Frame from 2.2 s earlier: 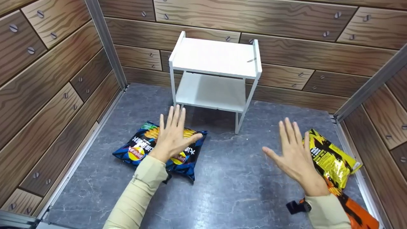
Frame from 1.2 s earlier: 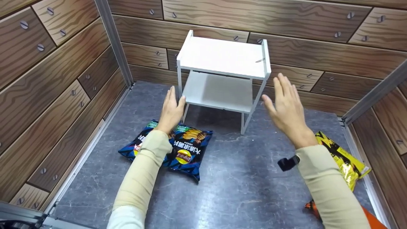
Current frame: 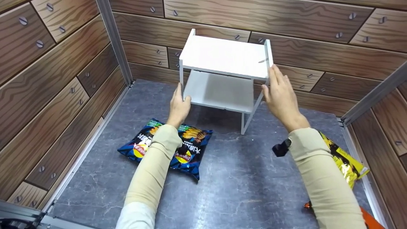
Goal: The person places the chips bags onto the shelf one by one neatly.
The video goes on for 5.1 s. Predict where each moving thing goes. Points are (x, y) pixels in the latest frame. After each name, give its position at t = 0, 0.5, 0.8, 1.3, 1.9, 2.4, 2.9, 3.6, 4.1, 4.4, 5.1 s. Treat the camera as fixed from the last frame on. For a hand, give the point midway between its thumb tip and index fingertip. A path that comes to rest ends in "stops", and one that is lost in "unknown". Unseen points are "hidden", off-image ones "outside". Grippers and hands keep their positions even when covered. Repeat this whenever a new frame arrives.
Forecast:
white two-tier shelf: (224, 76) (227, 78) (231, 79) (241, 83) (255, 88) (265, 92) (270, 96) (274, 101) stops
left hand: (190, 93) (193, 93) (197, 94) (206, 97) (218, 103) (226, 108) (230, 115) (231, 121) (232, 122) (231, 123) (220, 128)
right hand: (271, 81) (274, 82) (280, 84) (293, 89) (310, 96) (323, 101) (333, 106) (336, 113) (330, 106) (324, 102) (321, 102)

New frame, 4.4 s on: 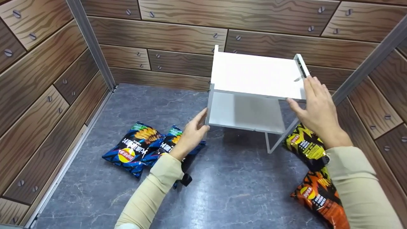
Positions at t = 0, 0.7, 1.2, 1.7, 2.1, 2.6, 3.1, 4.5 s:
blue and black Lay's chips bag: (176, 148) (176, 148) (176, 148) (175, 152) (175, 153) (174, 157) (177, 153) (184, 156)
left hand: (214, 120) (203, 126) (194, 143) (192, 150) (189, 149) (187, 150) (190, 149) (200, 158)

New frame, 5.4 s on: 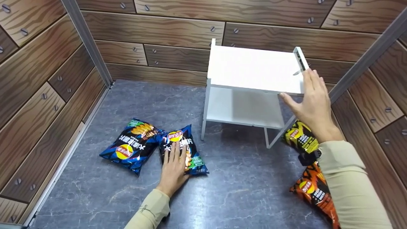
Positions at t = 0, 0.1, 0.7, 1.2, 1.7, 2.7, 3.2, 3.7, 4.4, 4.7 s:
blue and black Lay's chips bag: (181, 151) (182, 151) (179, 150) (179, 149) (176, 139) (175, 96) (184, 72) (206, 55) (253, 58) (270, 63)
left hand: (194, 162) (194, 162) (190, 157) (185, 152) (181, 143) (174, 106) (181, 82) (206, 63) (259, 68) (277, 69)

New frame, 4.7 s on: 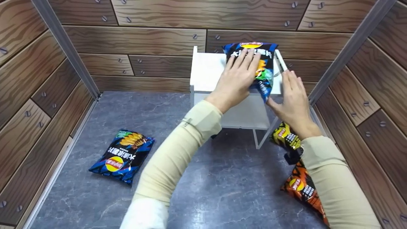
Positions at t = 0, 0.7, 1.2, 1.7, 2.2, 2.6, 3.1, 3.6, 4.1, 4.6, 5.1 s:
blue and black Lay's chips bag: (250, 67) (263, 67) stops
left hand: (256, 72) (271, 75) (275, 81) (276, 78) (254, 68) (218, 71) (185, 78) (167, 97) (152, 119) (147, 129) (146, 140)

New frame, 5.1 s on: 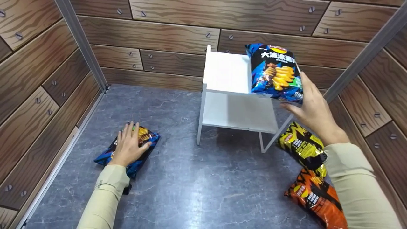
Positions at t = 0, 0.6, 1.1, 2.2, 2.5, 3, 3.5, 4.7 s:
blue and black Lay's chips bag: (127, 149) (126, 147) (132, 146) (146, 144) (149, 142) (153, 140) stops
left hand: (152, 135) (152, 148) (155, 149) (172, 146) (173, 151) (169, 156) (175, 152) (164, 145)

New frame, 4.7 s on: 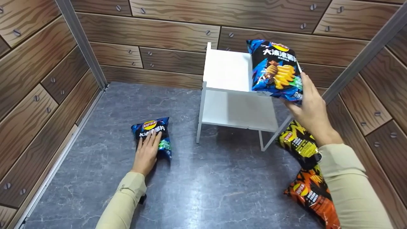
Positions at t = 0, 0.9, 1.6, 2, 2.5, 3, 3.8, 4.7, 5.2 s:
blue and black Lay's chips bag: (152, 137) (157, 123) (162, 82) (174, 60) (200, 48) (226, 51) (229, 64) stops
left hand: (164, 143) (160, 126) (163, 91) (173, 69) (198, 55) (229, 54) (238, 74) (240, 82) (218, 80)

